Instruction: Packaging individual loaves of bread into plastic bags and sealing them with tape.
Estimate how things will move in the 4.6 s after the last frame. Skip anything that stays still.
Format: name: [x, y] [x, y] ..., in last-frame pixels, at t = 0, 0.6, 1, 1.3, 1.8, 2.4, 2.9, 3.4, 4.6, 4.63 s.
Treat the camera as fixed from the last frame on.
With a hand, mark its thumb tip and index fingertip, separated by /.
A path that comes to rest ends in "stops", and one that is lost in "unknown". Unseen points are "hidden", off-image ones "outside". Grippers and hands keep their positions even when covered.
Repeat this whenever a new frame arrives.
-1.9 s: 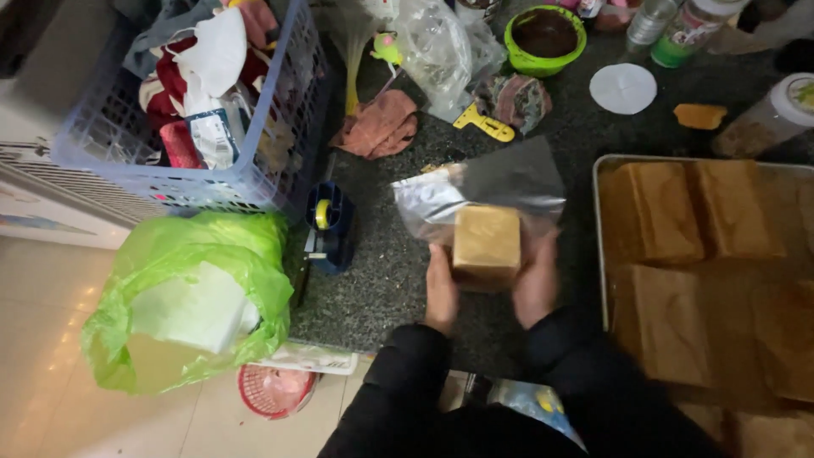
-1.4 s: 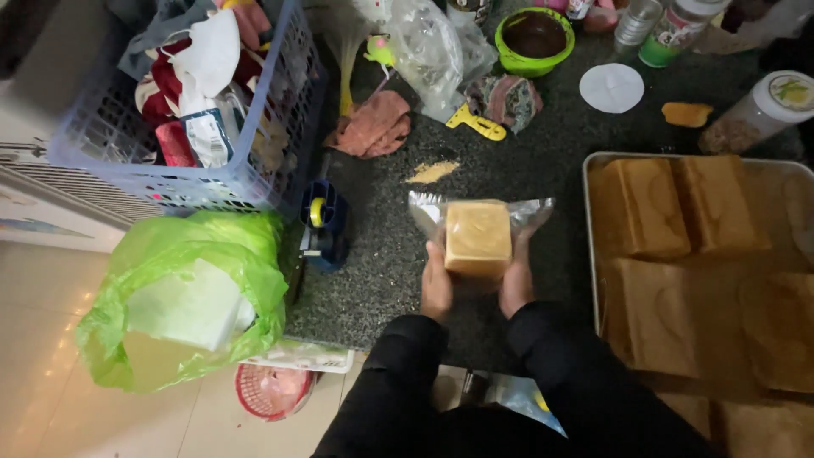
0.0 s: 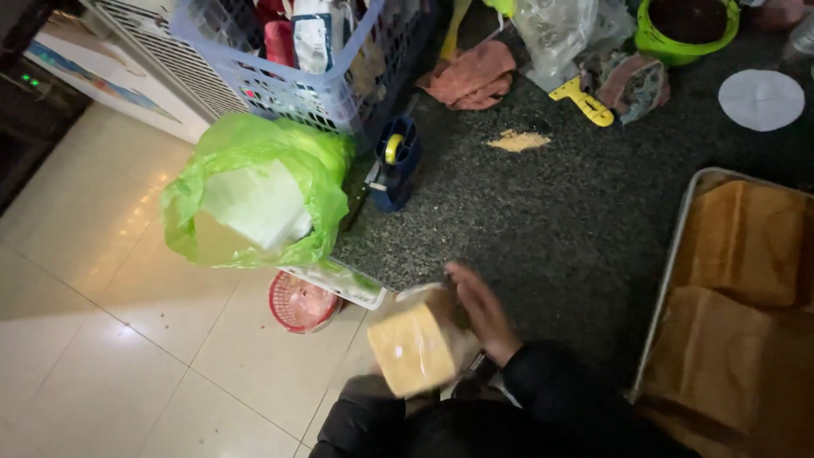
golden bread loaf: [417, 343] [554, 216] [540, 215] [540, 215] [540, 215] [540, 215] [547, 216] [553, 205] [559, 220] [562, 219]
clear plastic bag: [420, 341] [547, 209] [541, 202] [541, 202] [539, 196] [556, 201] [555, 199] [558, 187] [541, 210] [543, 210]
left hand: [416, 283]/[422, 283] [517, 217]/[513, 222] [504, 143]/[507, 148] [464, 104]/[484, 55] [518, 159]/[533, 118] [466, 145]/[470, 166] [525, 214]/[487, 199] [547, 241]/[547, 229] [582, 166]/[587, 162] [582, 171]/[588, 167]
right hand: [460, 288]/[451, 267] [601, 248]/[595, 247] [619, 215]/[631, 207] [704, 116]/[690, 129] [592, 186]/[600, 143] [655, 196]/[682, 164] [562, 226]/[627, 209] [566, 225]/[592, 217] [540, 239]/[544, 221] [538, 239]/[544, 221]

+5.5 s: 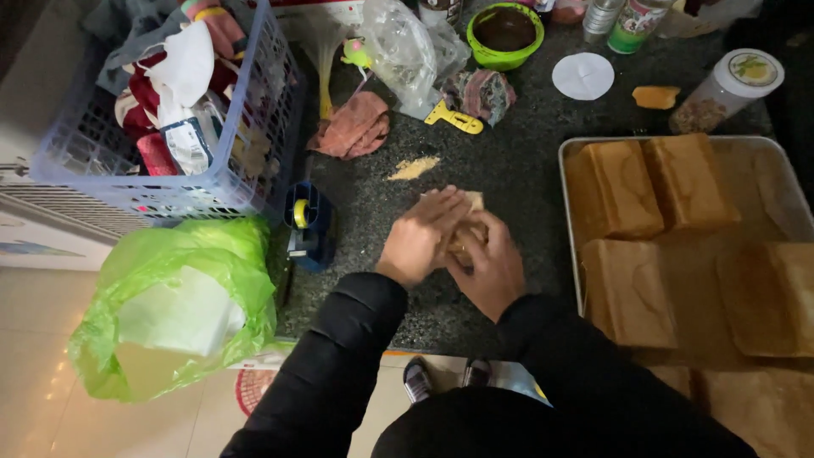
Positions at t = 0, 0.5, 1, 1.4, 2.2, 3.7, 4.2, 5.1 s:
golden bread loaf: [460, 226] [451, 223] [429, 216] [425, 217] [421, 218] [426, 209] stops
clear plastic bag: [460, 224] [452, 220] [432, 215] [427, 215] stops
left hand: [458, 229]/[470, 204] [449, 252]/[465, 221] [427, 244]/[433, 212] [324, 252]/[297, 242] [309, 261]/[311, 258] [419, 219]/[426, 227] [425, 215]/[428, 232] [412, 231]/[419, 238]
right hand: [449, 253]/[458, 231] [456, 252]/[471, 221] [434, 249]/[426, 204] [432, 250]/[423, 208] [433, 248]/[423, 205] [432, 249]/[422, 208] [432, 250]/[424, 207] [431, 248]/[417, 214]

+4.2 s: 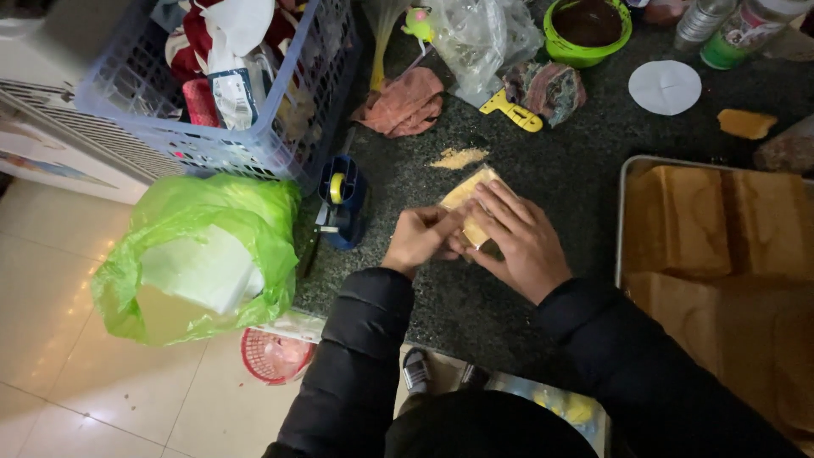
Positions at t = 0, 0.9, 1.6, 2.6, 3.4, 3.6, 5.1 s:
golden bread loaf: [473, 209] [470, 210] [484, 207] outside [773, 346] stops
clear plastic bag: [472, 207] [469, 210] [483, 207] outside [773, 346] stops
golden bread loaf: [791, 369] [791, 369] [791, 369] [791, 369] [791, 369] [791, 369] [491, 259]
left hand: [468, 213]/[466, 231] [448, 225]/[453, 233] [465, 229]/[424, 210] [567, 274]/[571, 278] [777, 297]/[771, 293] outside [431, 253]/[421, 251]
right hand: [466, 250]/[467, 203] [466, 248]/[458, 210] [473, 255]/[512, 180] outside [807, 368]/outside outside [545, 249]/[565, 236]

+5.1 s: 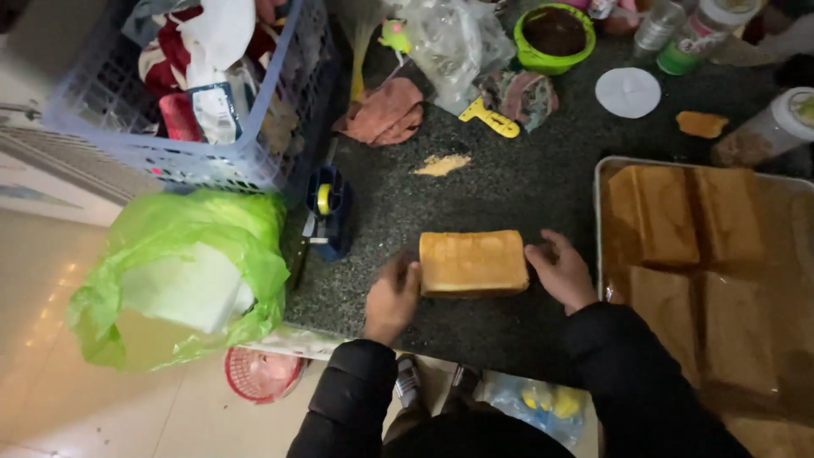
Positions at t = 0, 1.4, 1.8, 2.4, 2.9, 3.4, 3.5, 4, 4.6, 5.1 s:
golden bread loaf: [473, 262] [501, 241] stops
clear plastic bag: hidden hidden hidden hidden [203, 297] [172, 354] [202, 367] [380, 432] [477, 412] [485, 353]
left hand: [415, 259]/[405, 257] [445, 233]/[444, 182] [362, 254]/[343, 206] [220, 280]/[210, 268] [172, 218]/[170, 218] [181, 320]/[191, 260] [212, 309]/[208, 244] [318, 356]/[334, 353] [373, 310]/[387, 357] [452, 242]/[456, 255]
right hand: [524, 249]/[542, 236] [465, 167]/[456, 140] [363, 208]/[335, 175] [263, 291]/[240, 285] [241, 315]/[222, 279] [237, 290]/[207, 217] [276, 283]/[271, 266] [423, 314]/[437, 307] [547, 260]/[529, 288] [555, 251]/[550, 274]

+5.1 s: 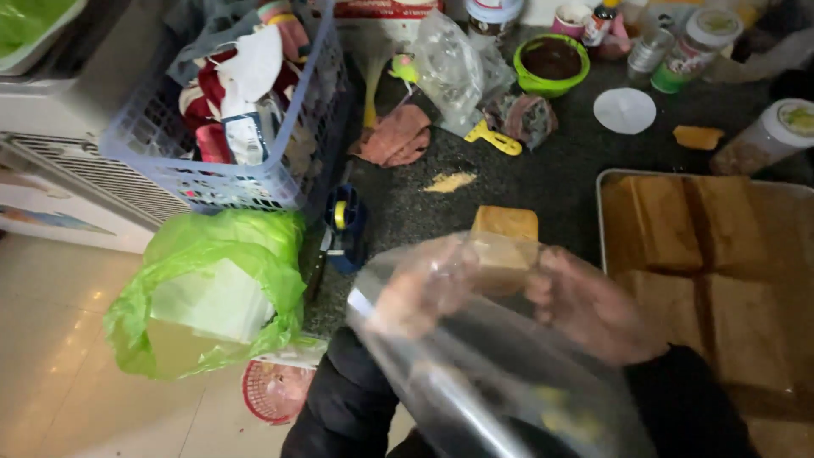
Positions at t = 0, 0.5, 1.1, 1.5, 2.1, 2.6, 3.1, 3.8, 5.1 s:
golden bread loaf: [504, 246] [504, 246] [504, 246] [504, 246] [506, 245] [508, 242] [506, 246] [508, 247] [450, 366]
clear plastic bag: [490, 350] [507, 313] [483, 239] [493, 249] [500, 242] [500, 238] [500, 237] [505, 240] [452, 379]
left hand: [455, 246]/[459, 258] [461, 236]/[467, 242] [463, 234]/[463, 236] [451, 247]/[447, 236] [465, 253]/[472, 238] [464, 251]/[467, 230] [460, 226]/[456, 201] [463, 260]/[470, 234] [391, 321]/[399, 319]
right hand: [553, 254]/[549, 276] [539, 243]/[540, 248] [527, 239]/[512, 236] [539, 245]/[543, 229] [550, 236]/[524, 229] [566, 221]/[529, 220] [552, 239]/[547, 230] [558, 234]/[532, 227] [452, 301]/[443, 288]

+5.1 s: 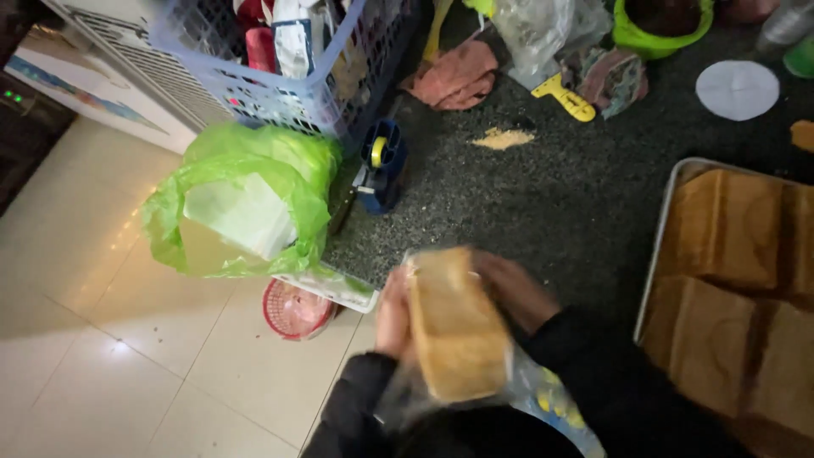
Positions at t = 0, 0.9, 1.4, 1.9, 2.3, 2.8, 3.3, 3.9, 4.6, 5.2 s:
golden bread loaf: [455, 324] [522, 200] [522, 200] [522, 200] [522, 200] [518, 205] [523, 189] [525, 198] [527, 205] [531, 207]
clear plastic bag: [455, 337] [531, 184] [530, 185] [530, 188] [522, 184] [529, 187] [533, 169] [527, 186] [518, 201] [526, 206]
left hand: [407, 267]/[415, 267] [486, 134]/[477, 144] [505, 140]/[504, 142] [502, 146]/[503, 130] [487, 157]/[493, 118] [501, 210]/[465, 191] [524, 220]/[528, 197] [506, 260]/[529, 238] [548, 170]/[550, 151] [528, 211]/[550, 187]
right hand: [472, 262]/[466, 247] [609, 183]/[620, 175] [595, 159]/[599, 127] [600, 169]/[613, 142] [591, 182]/[608, 137] [536, 217]/[589, 188] [541, 205]/[571, 195] [526, 231]/[524, 208] [513, 234]/[516, 208] [505, 238]/[522, 212]

